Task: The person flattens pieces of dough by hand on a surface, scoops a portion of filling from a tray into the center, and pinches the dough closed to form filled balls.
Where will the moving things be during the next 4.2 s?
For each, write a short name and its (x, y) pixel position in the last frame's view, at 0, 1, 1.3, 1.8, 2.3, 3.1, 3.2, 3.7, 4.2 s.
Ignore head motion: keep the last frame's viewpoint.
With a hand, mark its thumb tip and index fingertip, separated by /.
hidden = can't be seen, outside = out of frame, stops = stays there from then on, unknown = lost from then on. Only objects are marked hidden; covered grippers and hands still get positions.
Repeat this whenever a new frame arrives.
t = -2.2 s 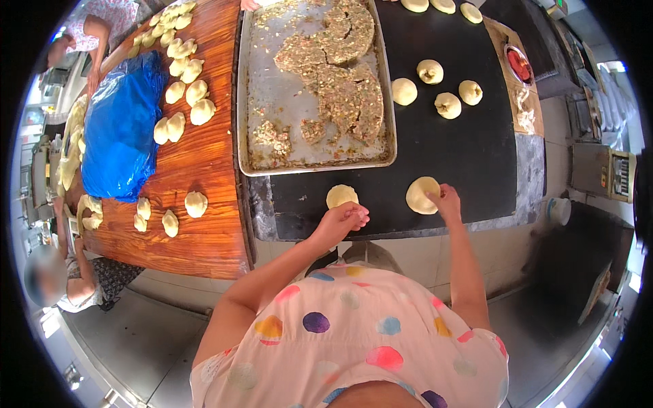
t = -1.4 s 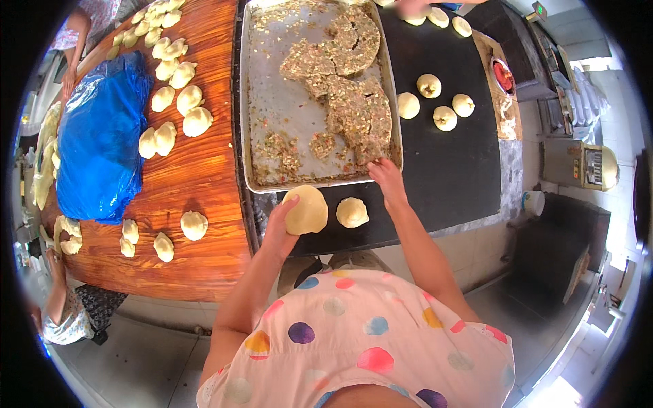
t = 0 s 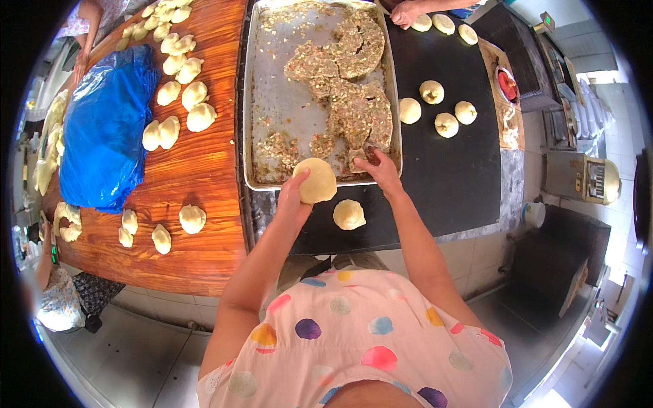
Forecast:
round piece of dough: (315, 181) (324, 169) (333, 171) (355, 160) (335, 160) (347, 157) (363, 150) (355, 163) (359, 174)
portion of minced filling: (370, 156) (342, 167) (341, 166) (354, 160) (339, 162) (361, 150) (364, 149) (355, 162) hidden
left hand: (307, 170)/(311, 166) (312, 154)/(326, 151) (327, 149)/(339, 147) (342, 142)/(349, 138) (330, 142)/(338, 137) (337, 113)/(354, 124) (347, 111)/(366, 121) (337, 133)/(355, 133) (347, 128)/(362, 140)
right hand: (356, 160)/(367, 151) (333, 177)/(343, 147) (333, 179)/(344, 147) (389, 141)/(360, 131) (362, 138)/(350, 125) (357, 127)/(347, 130) (383, 120)/(362, 125) (375, 142)/(367, 125) (373, 144)/(365, 137)

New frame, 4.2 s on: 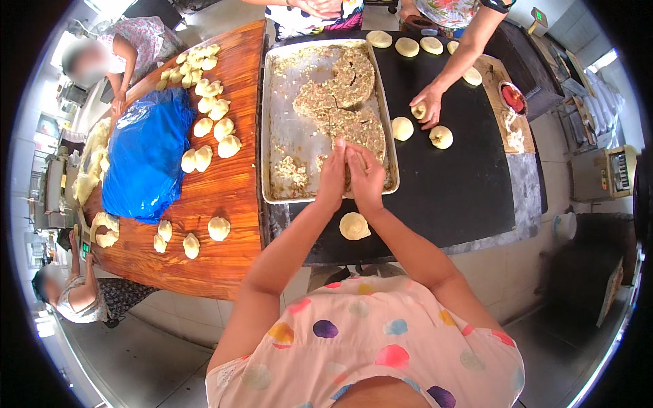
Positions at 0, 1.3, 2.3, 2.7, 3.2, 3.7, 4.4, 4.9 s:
round piece of dough: (347, 180) (346, 176) (353, 171) (367, 187) (374, 193) (375, 181) (369, 196) (368, 194)
portion of minced filling: hidden (347, 171) (353, 167) (370, 188) (376, 190) (380, 181) (372, 192) hidden
left hand: (333, 143)/(350, 153) (328, 138)/(351, 151) (345, 148)/(355, 145) (375, 189)/(379, 165) (383, 186)/(385, 164) (375, 174)/(375, 156) (337, 157)/(372, 156) (337, 159)/(372, 154)
right hand: (352, 152)/(348, 148) (372, 144)/(345, 147) (339, 192)/(361, 142) (353, 203)/(366, 158) (362, 201)/(368, 164) (361, 196)/(371, 156) (354, 200)/(355, 176) (356, 181)/(367, 177)

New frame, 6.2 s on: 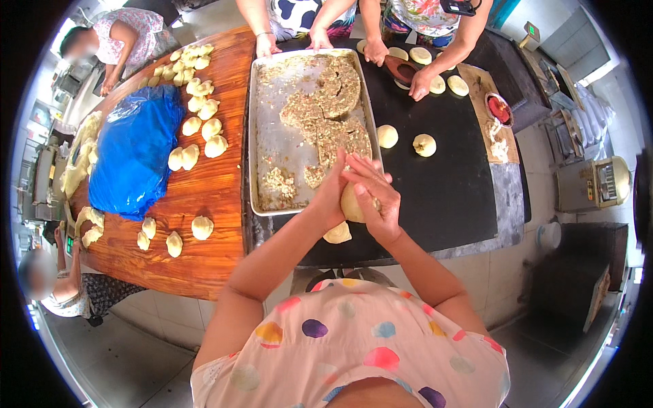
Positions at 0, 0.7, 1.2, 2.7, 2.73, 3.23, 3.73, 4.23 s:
round piece of dough: (356, 201) (354, 198) (360, 214) (442, 140) stops
round piece of dough: (338, 233) (338, 233) hidden (395, 241) (393, 241) (391, 244) (402, 245) (390, 240)
left hand: (344, 155)/(373, 161) (342, 161)/(370, 173) (349, 181)/(364, 185) (380, 247)/(381, 249) (376, 247)/(377, 249) (355, 241)/(360, 243) (346, 249)/(350, 252) (356, 248)/(361, 250)
right hand: (353, 189)/(347, 170) (371, 178)/(362, 163) (359, 190)/(360, 186) (410, 215)/(422, 212) (406, 214)/(421, 211) (400, 213)/(416, 204) (383, 219)/(401, 206) (397, 226)/(415, 215)

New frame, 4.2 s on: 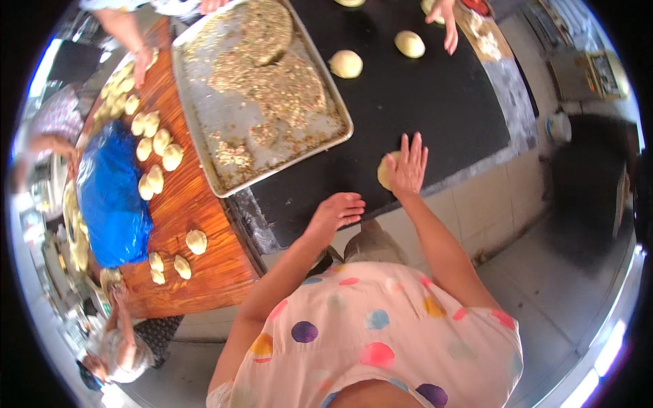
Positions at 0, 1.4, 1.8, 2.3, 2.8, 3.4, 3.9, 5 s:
round piece of dough: (391, 170) (396, 169) (282, 182) (260, 189) (269, 183) (271, 184) (280, 183) hidden
portion of minced filling: hidden hidden hidden (324, 105) (322, 128) (318, 128) (317, 129) hidden
left hand: (349, 197)/(358, 197) (353, 171)/(362, 173) (265, 168)/(287, 161) (251, 181)/(264, 174) (261, 174)/(273, 169) (264, 174)/(276, 168) (277, 175)/(287, 167) (247, 124)/(267, 116)
right hand: (391, 154)/(409, 135) (397, 171)/(408, 169) (329, 119)/(340, 106) (319, 119)/(334, 96) (319, 139)/(327, 108) (316, 145)/(320, 108) (324, 139)/(317, 111) (250, 132)/(248, 124)

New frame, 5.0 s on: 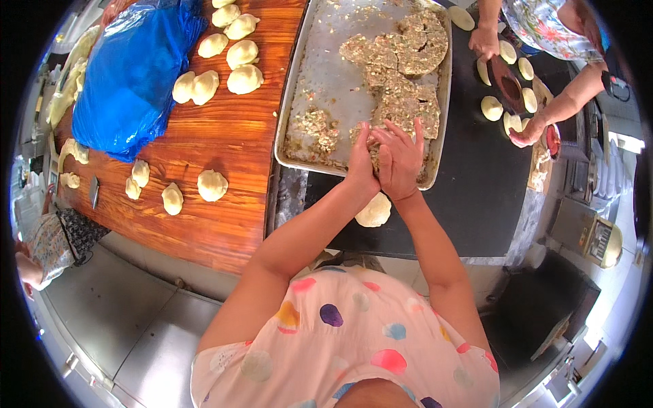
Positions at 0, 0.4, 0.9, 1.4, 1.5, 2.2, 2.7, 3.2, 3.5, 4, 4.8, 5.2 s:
ball of minced filling: (374, 151) (357, 143) (349, 126) (334, 79) (331, 80) (349, 100) stops
ball of minced filling with green fleck: (314, 129) (314, 129) (314, 129) (314, 129) (314, 129) (315, 141) (316, 141) (315, 136) (320, 135) (297, 120) (289, 102) (284, 113)
left hand: (364, 123)/(385, 131) (342, 107)/(374, 114) (338, 86)/(367, 99) (317, 49)/(345, 64) (325, 50)/(339, 61) (311, 138)/(309, 123) (308, 152)/(307, 151) (301, 134)/(305, 132) (313, 119)/(323, 122) (306, 99)/(325, 100) (290, 82)/(300, 88) (279, 91)/(297, 97)
right hand: (382, 146)/(379, 134) (364, 126)/(364, 116) (352, 116)/(348, 106) (340, 74)/(344, 68) (345, 91)/(356, 76) (325, 156)/(345, 145) (320, 158)/(338, 131) (321, 153)/(335, 124) (323, 149)/(336, 121) (306, 117)/(313, 98) (318, 134)/(322, 118) (310, 159)/(316, 149)

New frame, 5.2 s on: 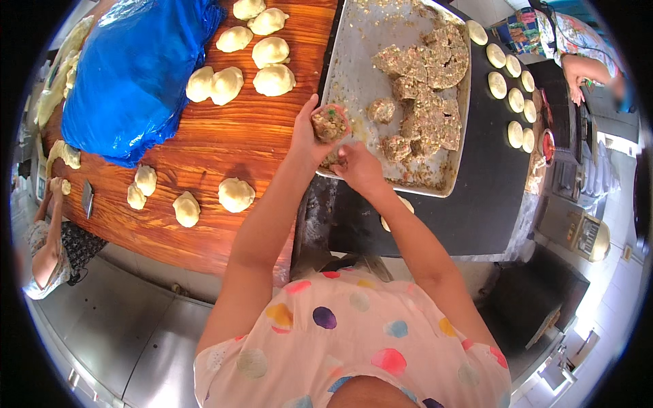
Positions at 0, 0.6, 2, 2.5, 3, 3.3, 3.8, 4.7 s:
ball of minced filling with green fleck: (330, 122) (347, 114) (383, 116) (363, 126) (343, 137) (338, 137) (330, 137) (330, 137)
small lump of minced filling: hidden hidden hidden hidden hidden hidden (395, 140) (378, 145)
left hand: (314, 97)/(334, 105) (325, 96)/(353, 100) (342, 99)/(365, 111) (327, 113)/(349, 123) (328, 96)/(355, 125) (371, 141)/(362, 129) (368, 152)/(378, 127) (394, 148)/(406, 160)
right hand: (338, 166)/(343, 156) (354, 140)/(352, 131) (387, 102)/(385, 95) (340, 139)/(338, 133) (387, 151)/(396, 139) (417, 153)/(426, 147) (385, 149)/(409, 137) (406, 183)/(406, 173)

